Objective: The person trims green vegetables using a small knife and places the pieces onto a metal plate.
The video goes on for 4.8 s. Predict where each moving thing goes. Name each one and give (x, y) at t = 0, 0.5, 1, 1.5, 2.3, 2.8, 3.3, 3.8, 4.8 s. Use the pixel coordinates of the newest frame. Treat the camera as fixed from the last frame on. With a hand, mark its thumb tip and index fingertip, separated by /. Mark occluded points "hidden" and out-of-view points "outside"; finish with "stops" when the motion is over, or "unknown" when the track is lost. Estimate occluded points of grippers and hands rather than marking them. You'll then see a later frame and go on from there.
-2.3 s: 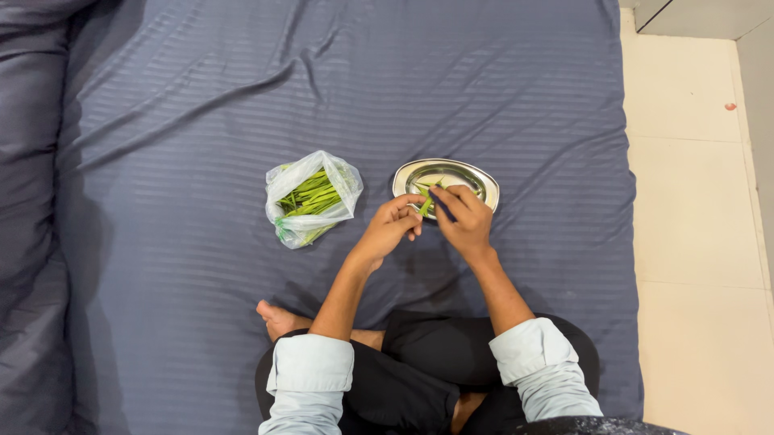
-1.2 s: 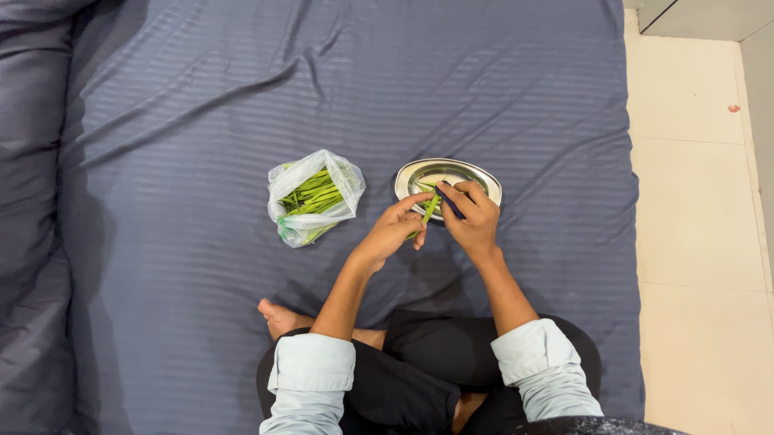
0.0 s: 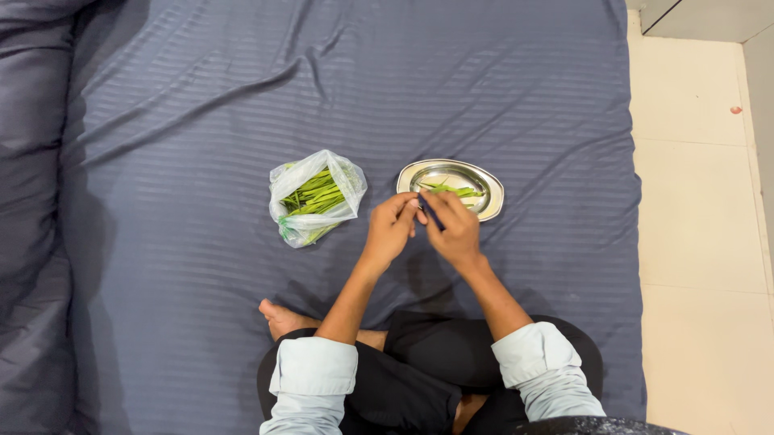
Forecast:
dark blue cloth: (429, 211) (428, 214) (436, 206) (435, 210) (431, 213) (437, 212) (442, 216) (453, 203) (437, 211)
left hand: (417, 202)/(425, 197) (412, 199)/(423, 198) (415, 200)/(425, 201) (416, 201)/(426, 200) (416, 201)/(425, 200) (417, 202)/(427, 200) (421, 216)/(431, 205) (408, 214)/(403, 207) (409, 200)/(420, 197)
right hand: (428, 210)/(424, 190) (427, 212)/(421, 194) (433, 203)/(429, 185) (432, 205)/(429, 188) (428, 209)/(422, 193) (431, 207)/(427, 189) (431, 210)/(434, 199) (446, 195)/(449, 178) (431, 204)/(427, 190)

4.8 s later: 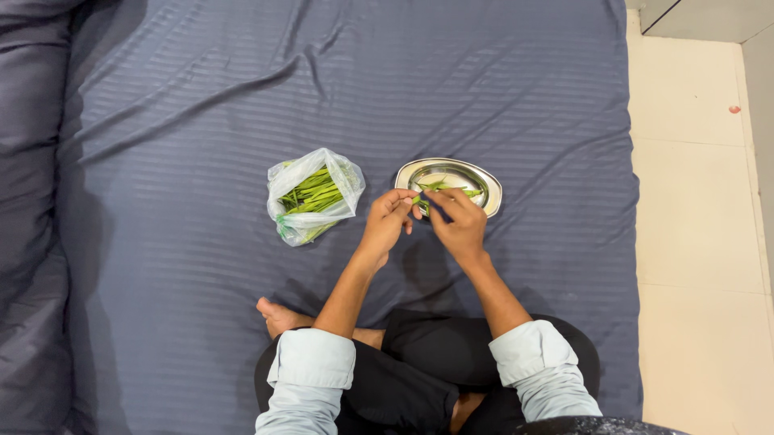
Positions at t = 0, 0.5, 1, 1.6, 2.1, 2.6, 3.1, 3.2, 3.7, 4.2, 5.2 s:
green bean pod: (418, 199) (423, 200) (423, 203) (424, 197) (420, 198) (424, 196) (418, 221) (425, 207) (424, 203) (427, 206) (423, 195)
left hand: (409, 199)/(420, 196) (413, 200)/(424, 199) (421, 209)/(422, 199) (411, 196)/(423, 198) (411, 195)/(423, 198) (413, 195)/(424, 198) (423, 205)/(429, 200) (424, 209)/(429, 198) (421, 209)/(430, 194) (420, 213)/(431, 198) (411, 197)/(423, 198)

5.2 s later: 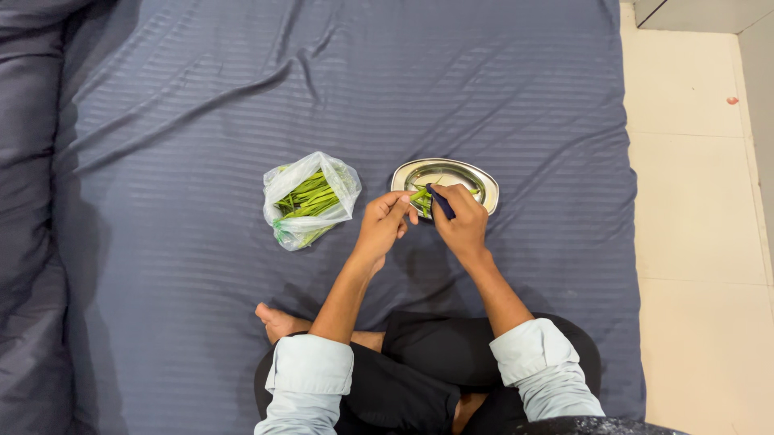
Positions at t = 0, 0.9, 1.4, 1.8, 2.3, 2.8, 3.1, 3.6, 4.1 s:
green bean pod: (420, 195) (444, 186) (440, 181) (420, 195) (422, 199) (419, 199) (424, 199) stops
dark blue cloth: (441, 203) (446, 216) (459, 210) (423, 216) (436, 205) (434, 210) (442, 204) stops
left hand: (408, 196)/(420, 198) (416, 208)/(420, 199) (411, 203)/(417, 196) (408, 200)/(417, 195) (411, 203)/(420, 198) (412, 200)/(421, 195) (414, 203)/(423, 197) (418, 209)/(426, 196) (419, 208)/(425, 196)
right hand: (435, 195)/(433, 182) (448, 185)/(446, 180) (471, 176)/(470, 172) (420, 211)/(415, 199) (430, 198)/(430, 184) (428, 204)/(426, 190) (432, 198)/(434, 185) (436, 199)/(438, 184) (439, 199)/(439, 184)

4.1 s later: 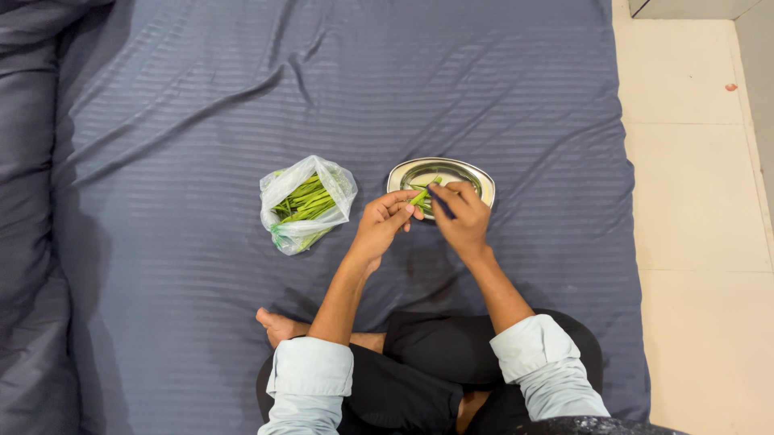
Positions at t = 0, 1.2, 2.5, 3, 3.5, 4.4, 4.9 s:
dark blue cloth: (440, 202) (454, 195) (422, 209) (431, 206) (423, 213) (437, 205) (438, 203)
right hand: (434, 198)/(433, 182) (449, 189)/(450, 178) (420, 207)/(414, 194) (427, 201)/(422, 187) (421, 210)/(416, 196) (429, 198)/(430, 185) (433, 199)/(431, 184)

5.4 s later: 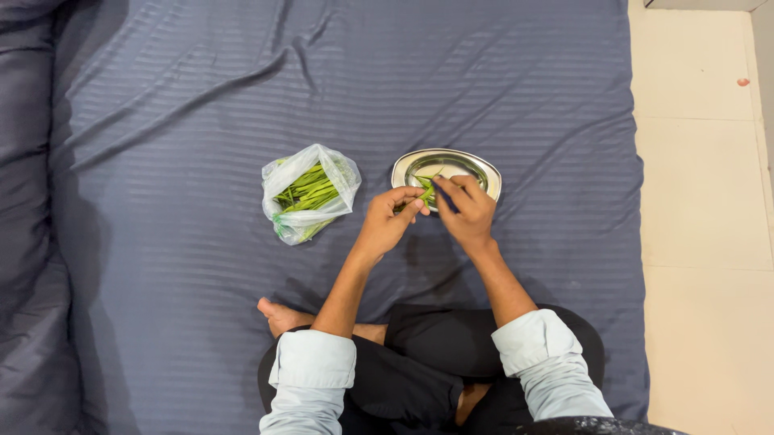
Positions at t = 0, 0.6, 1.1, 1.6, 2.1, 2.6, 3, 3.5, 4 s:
dark blue cloth: (445, 197) (461, 186) (437, 198) (425, 200) (429, 198) (440, 199) (436, 202) (439, 199) (447, 194)
left hand: (421, 201)/(428, 192) (410, 194)/(416, 185) (407, 189)/(421, 189) (410, 191)/(421, 191) (411, 191)/(422, 191) (413, 191)/(425, 192) (426, 205)/(429, 201) (415, 208)/(425, 193) (416, 207)/(427, 191)
right hand: (437, 189)/(437, 176) (453, 179)/(455, 164) (432, 190)/(430, 179) (423, 199)/(419, 189) (427, 195)/(424, 187) (428, 194)/(432, 178) (427, 199)/(428, 189) (434, 196)/(431, 184) (441, 187)/(438, 176)

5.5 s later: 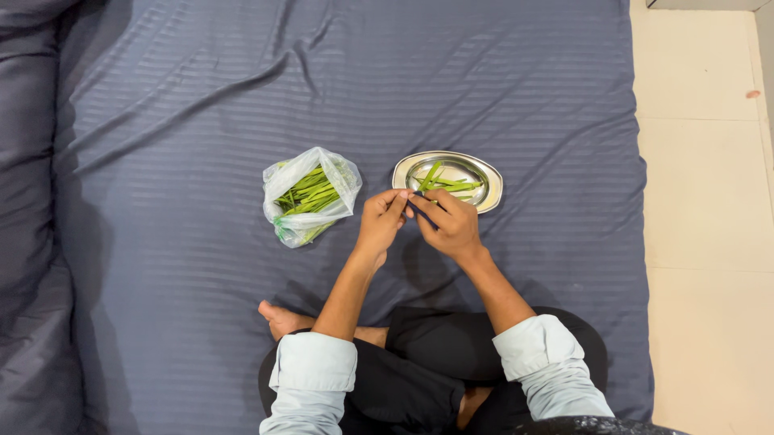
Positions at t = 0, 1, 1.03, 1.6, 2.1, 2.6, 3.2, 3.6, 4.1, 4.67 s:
green bean pod: (429, 178) (431, 179) (431, 179) (432, 177) (424, 196) (424, 196) (418, 197) (426, 194) (423, 187) (416, 193)
dark blue cloth: (423, 213) (427, 209) (425, 209) (428, 205) (441, 200) (440, 197) (434, 206) (457, 192) (421, 207) (431, 200)
left hand: (406, 192)/(419, 195) (406, 192)/(421, 194) (406, 191)/(420, 193) (407, 193)/(422, 192) (412, 196)/(425, 195) (418, 203)/(426, 191) (415, 201)/(425, 191) (416, 205)/(419, 193) (406, 193)/(417, 192) (405, 193)/(416, 195)
right hand: (421, 209)/(412, 194) (422, 203)/(417, 190) (420, 206)/(414, 193) (425, 203)/(420, 189) (433, 194)/(431, 180) (434, 192)/(432, 178) (428, 200)/(426, 186) (449, 184)/(450, 174) (419, 206)/(416, 193) (425, 198)/(422, 185)

